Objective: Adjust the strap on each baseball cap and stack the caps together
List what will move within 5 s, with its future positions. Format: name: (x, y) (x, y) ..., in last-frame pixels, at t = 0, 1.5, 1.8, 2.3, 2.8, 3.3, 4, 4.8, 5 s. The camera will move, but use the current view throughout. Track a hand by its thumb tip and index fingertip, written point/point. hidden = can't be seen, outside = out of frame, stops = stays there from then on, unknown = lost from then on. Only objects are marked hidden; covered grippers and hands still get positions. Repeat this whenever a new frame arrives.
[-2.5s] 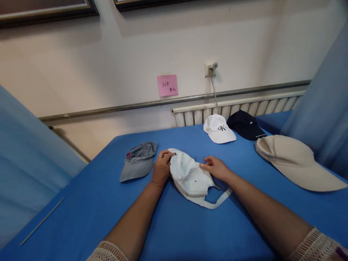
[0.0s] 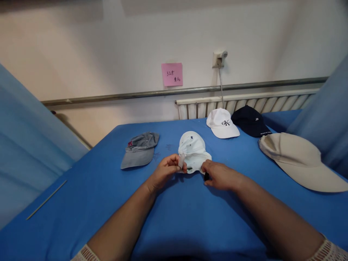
left hand: (183, 169)/(181, 166) (188, 163)/(186, 161) (189, 163)/(186, 163) (186, 160)/(183, 160) (187, 162)/(184, 161) (187, 161)/(184, 160) (194, 169)/(191, 167) (195, 167)/(193, 170) (195, 168)/(191, 171)
right hand: (208, 183)/(204, 174) (208, 186)/(206, 179) (207, 187)/(204, 176) (208, 173)/(205, 173) (213, 179)/(204, 178) (209, 180)/(206, 179) (205, 157)/(206, 159) (202, 158)/(203, 160) (201, 159)/(203, 159)

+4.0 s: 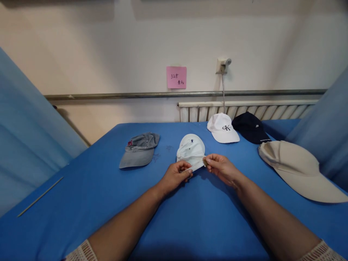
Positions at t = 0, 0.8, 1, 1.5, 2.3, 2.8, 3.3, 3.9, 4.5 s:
left hand: (195, 171)/(192, 170) (195, 170)/(193, 172) (195, 170)/(191, 174) (194, 169)/(192, 173) (195, 170)/(191, 174) (198, 173)/(194, 177) stops
right hand: (206, 160)/(207, 162) (203, 161)/(204, 163) (202, 162)/(204, 163) (200, 170)/(200, 164) (203, 174)/(200, 172) stops

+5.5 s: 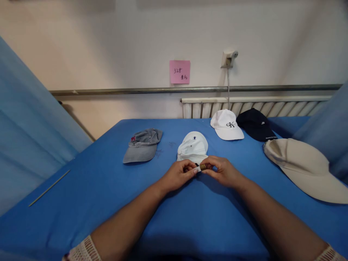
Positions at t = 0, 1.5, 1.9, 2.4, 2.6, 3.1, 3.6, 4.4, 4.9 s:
left hand: (199, 171)/(198, 173) (196, 171)/(198, 165) (196, 170)/(196, 170) (197, 169)/(198, 165) (194, 165)/(194, 160) (198, 168)/(198, 164) (198, 169)/(197, 163) (197, 166)/(200, 158) (202, 156)/(201, 156)
right hand: (205, 172)/(201, 170) (201, 173)/(199, 169) (199, 176)/(196, 165) (206, 156)/(206, 157) (212, 150)/(212, 154) (200, 163)/(203, 164) (205, 159)/(209, 164) (203, 162)/(201, 156) (207, 153)/(208, 158)

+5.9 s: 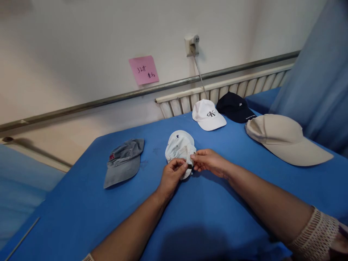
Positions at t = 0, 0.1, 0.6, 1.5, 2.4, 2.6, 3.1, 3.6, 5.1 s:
left hand: (189, 164)/(186, 166) (190, 166)/(186, 165) (191, 169)/(190, 160) (189, 167)/(190, 158) (185, 164)/(183, 153) (177, 162)/(179, 160) (190, 165)/(187, 159) (192, 165)/(188, 163) (181, 165)/(176, 156)
right hand: (189, 157)/(193, 162) (189, 158)/(195, 162) (191, 155)/(195, 159) (189, 154)/(196, 159) (193, 154)/(190, 153) (191, 155)/(191, 157) (188, 157)/(192, 161) (189, 157)/(194, 162) (187, 161)/(185, 161)

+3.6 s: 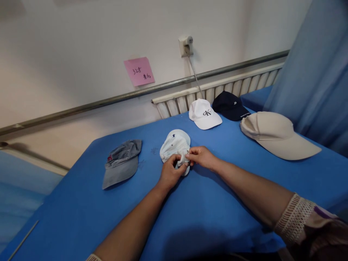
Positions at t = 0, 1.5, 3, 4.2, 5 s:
pale blue baseball cap: (176, 148) (171, 148) (174, 150) (175, 155) (176, 154)
left hand: (188, 163)/(185, 161) (177, 163)/(172, 155) (184, 167)/(181, 158) (172, 160)/(171, 158) (168, 158)/(167, 155)
right hand: (185, 156)/(190, 161) (183, 160)/(181, 159) (186, 155)/(188, 154) (181, 162)/(185, 156) (183, 161)/(189, 154)

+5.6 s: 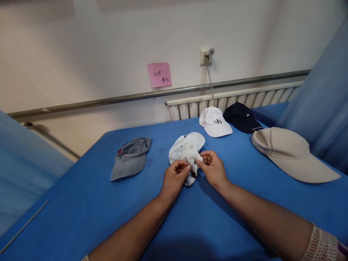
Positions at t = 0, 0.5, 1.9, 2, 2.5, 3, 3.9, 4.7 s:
pale blue baseball cap: (186, 154) (186, 153) (185, 155) (185, 155) (186, 155) (187, 156) (194, 157) (194, 168)
left hand: (192, 167)/(189, 167) (194, 167)/(192, 169) (190, 168)/(187, 172) (190, 166)/(187, 172) (185, 163)/(181, 164) (183, 161)/(181, 160) (179, 160)/(178, 158) (191, 168)/(190, 158)
right hand: (195, 160)/(201, 156) (196, 161)/(200, 156) (194, 167)/(195, 161) (194, 165)/(196, 160) (194, 163)/(197, 158) (196, 160)/(200, 161) (206, 155)/(208, 148) (197, 159)/(197, 161)

